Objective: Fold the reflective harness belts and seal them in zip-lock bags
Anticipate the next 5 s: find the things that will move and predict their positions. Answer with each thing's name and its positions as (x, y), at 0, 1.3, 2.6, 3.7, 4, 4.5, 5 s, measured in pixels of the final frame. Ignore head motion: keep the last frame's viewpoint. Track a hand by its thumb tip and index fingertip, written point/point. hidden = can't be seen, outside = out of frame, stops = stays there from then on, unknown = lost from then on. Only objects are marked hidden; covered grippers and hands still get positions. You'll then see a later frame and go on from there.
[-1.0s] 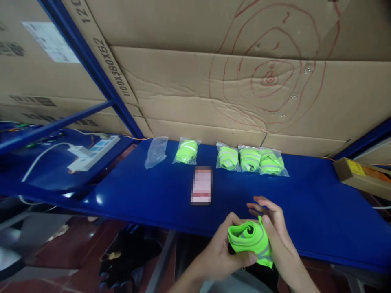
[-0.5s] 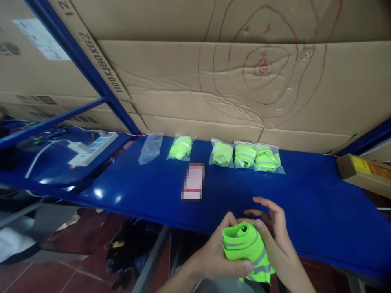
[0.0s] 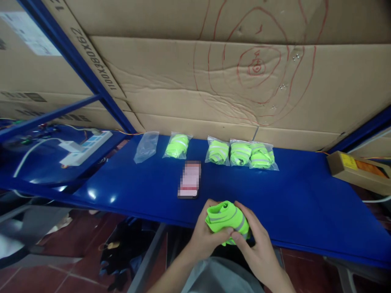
rolled neon green reflective belt: (227, 221) (254, 216) (253, 220) (235, 223) (232, 223) (224, 220) (220, 219)
clear zip-lock bag: (146, 146) hidden (210, 208) (196, 215) (192, 216) stops
right hand: (235, 229)/(235, 204) (258, 214)/(256, 199) (254, 226)/(246, 200) (233, 215)/(233, 204) (230, 215)/(231, 211) (224, 215)/(228, 206) (222, 218)/(225, 204)

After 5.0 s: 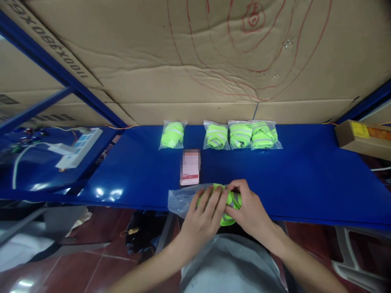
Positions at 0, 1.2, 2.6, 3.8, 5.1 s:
rolled neon green reflective belt: (224, 205) (220, 206) (232, 177) (222, 175) (211, 180)
clear zip-lock bag: (195, 202) (201, 214) (232, 174) (222, 173) (213, 178)
left hand: (215, 208)/(226, 192) (238, 215)/(221, 186) (232, 163)/(238, 160) (218, 151)/(227, 156) (220, 150)/(223, 166)
right hand: (226, 203)/(228, 190) (234, 201)/(232, 198) (245, 167)/(237, 155) (241, 151)/(242, 155) (253, 157)/(252, 156)

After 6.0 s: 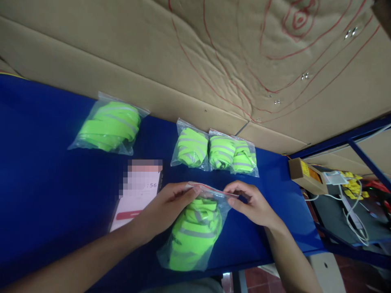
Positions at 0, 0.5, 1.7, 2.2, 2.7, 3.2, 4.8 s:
rolled neon green reflective belt: (195, 233) (193, 246) (195, 257) (189, 264) (198, 252) (209, 252) hidden
clear zip-lock bag: (197, 227) (193, 241) (195, 252) (189, 259) (198, 247) (209, 247) hidden
left hand: (204, 188)/(212, 189) (208, 201)/(209, 204) (208, 208)/(203, 216) (208, 209)/(206, 215) (206, 202)/(205, 217) (206, 210)/(219, 208) unknown
right hand: (227, 198)/(227, 199) (217, 203)/(217, 204) (212, 213)/(212, 212) (210, 218)/(210, 215) (222, 207)/(223, 209) (238, 216)/(236, 214) (213, 211)/(205, 208)

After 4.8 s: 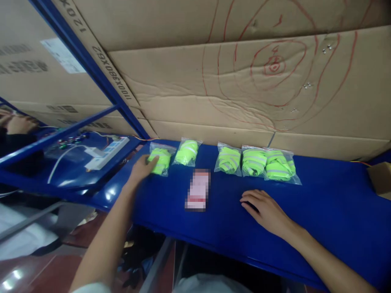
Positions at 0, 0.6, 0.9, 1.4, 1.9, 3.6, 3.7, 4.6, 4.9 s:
bagged neon green reflective belt: (187, 152) (189, 150) (189, 147) (197, 154) (209, 166) (241, 212) (241, 213) (240, 220) (243, 215)
right hand: (244, 205)/(240, 203) (246, 208)/(238, 203) (245, 207)/(238, 203) (243, 202)/(239, 202) (241, 195)/(241, 199) (265, 186)/(258, 200) (263, 186)/(257, 199) (261, 189)/(258, 201) (260, 190)/(260, 204)

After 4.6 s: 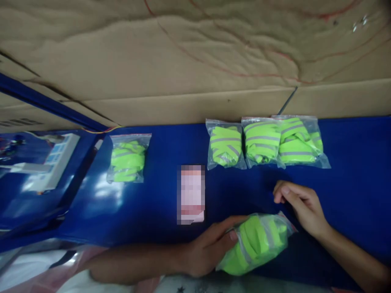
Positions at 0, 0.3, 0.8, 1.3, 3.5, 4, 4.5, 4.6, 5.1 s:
bagged neon green reflective belt: (255, 243) (258, 234) (253, 235) (256, 248) (246, 235) (246, 237) (243, 250) (244, 248) (254, 235)
left hand: (236, 235)/(251, 222) (233, 224)/(249, 217) (234, 224)/(250, 215) (240, 238)/(254, 221) (232, 250)/(245, 216) (232, 252)/(255, 229) (233, 260)/(261, 244) (231, 255)/(256, 232) (232, 246)/(245, 210)
right hand: (279, 188)/(275, 204) (278, 191)/(278, 207) (264, 173)/(266, 193) (268, 188)/(266, 205) (281, 201)/(266, 179) (274, 222)/(267, 178) unknown

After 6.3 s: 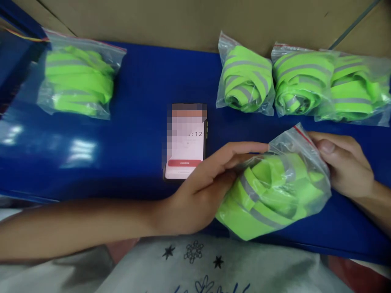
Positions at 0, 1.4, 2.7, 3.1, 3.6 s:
bagged neon green reflective belt: (276, 189) (283, 163) (275, 147) (261, 139) (257, 136)
smartphone with lit screen: (186, 142) (186, 142) (186, 142) (170, 89) outside
left hand: (246, 175)/(272, 147) (247, 144)/(250, 126) (190, 55)/(163, 1) (188, 95)/(156, 46) (190, 15)/outside
right hand: (318, 142)/(294, 160) (332, 126)/(320, 133) (322, 167)/(311, 171) (305, 144)/(297, 153) (298, 138)/(291, 147)

